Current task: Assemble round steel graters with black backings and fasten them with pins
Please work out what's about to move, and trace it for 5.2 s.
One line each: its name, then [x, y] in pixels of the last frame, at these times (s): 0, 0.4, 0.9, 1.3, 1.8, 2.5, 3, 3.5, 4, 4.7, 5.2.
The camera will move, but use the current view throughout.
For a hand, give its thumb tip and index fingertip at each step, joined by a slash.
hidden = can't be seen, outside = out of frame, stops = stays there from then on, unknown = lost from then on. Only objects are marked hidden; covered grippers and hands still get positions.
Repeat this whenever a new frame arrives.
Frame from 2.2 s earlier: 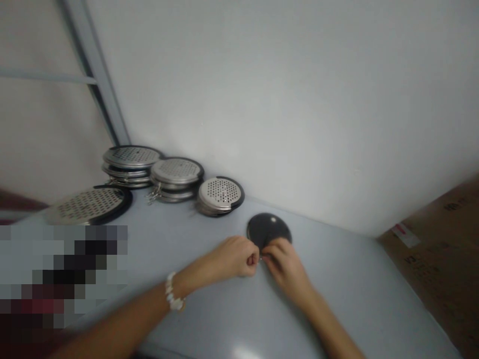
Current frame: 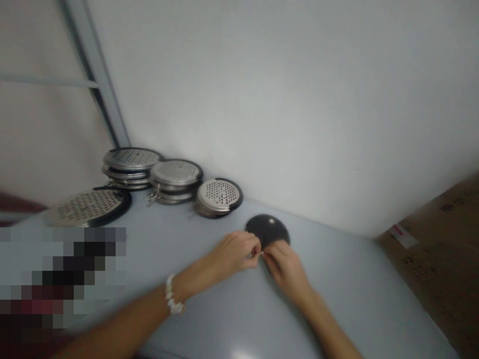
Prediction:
left hand: [253, 254]/[257, 255] [254, 254]/[258, 254] [265, 256]/[264, 257] [267, 254]/[264, 260] [269, 258]/[266, 265] [259, 257]/[262, 256] [252, 249]/[257, 251] [250, 248]/[254, 250] [253, 245]/[257, 245] [255, 245]/[258, 244] [256, 242]/[260, 244]
right hand: [266, 256]/[261, 258] [267, 253]/[263, 258] [270, 256]/[266, 260] [268, 253]/[267, 260] [269, 253]/[267, 258] [268, 251]/[266, 258] [263, 252]/[260, 256] [261, 248]/[259, 254] stops

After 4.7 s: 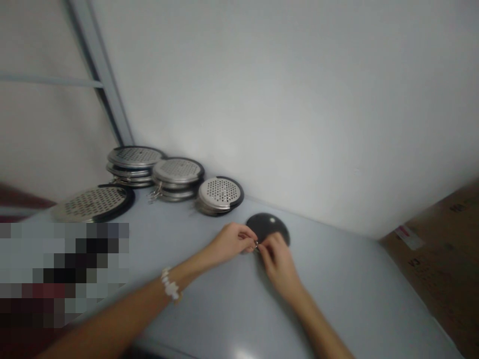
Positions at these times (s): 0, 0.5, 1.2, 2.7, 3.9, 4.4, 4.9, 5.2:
left hand: [255, 243]/[258, 242] [255, 240]/[260, 242] [253, 242]/[258, 242] [253, 243]/[255, 243] [254, 247]/[258, 250] [257, 249]/[259, 253] stops
right hand: [262, 245]/[261, 252] [261, 246]/[256, 250] [260, 246]/[259, 253] [255, 240]/[257, 245] [258, 241]/[257, 242] [258, 243]/[252, 246] stops

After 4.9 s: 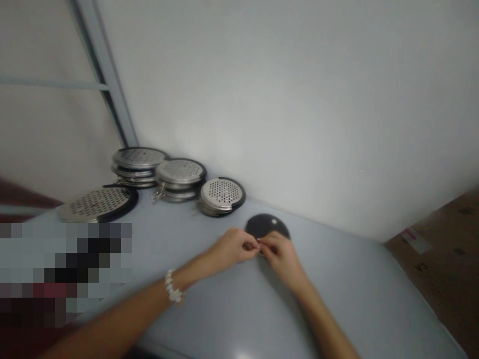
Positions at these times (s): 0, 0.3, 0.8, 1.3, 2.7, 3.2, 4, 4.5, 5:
left hand: [257, 251]/[260, 256] [257, 254]/[261, 257] [255, 254]/[261, 255] [252, 252]/[259, 252] [249, 248]/[249, 251] [253, 247]/[257, 247] [254, 245]/[258, 245] [247, 244]/[246, 246] [245, 245]/[243, 247]

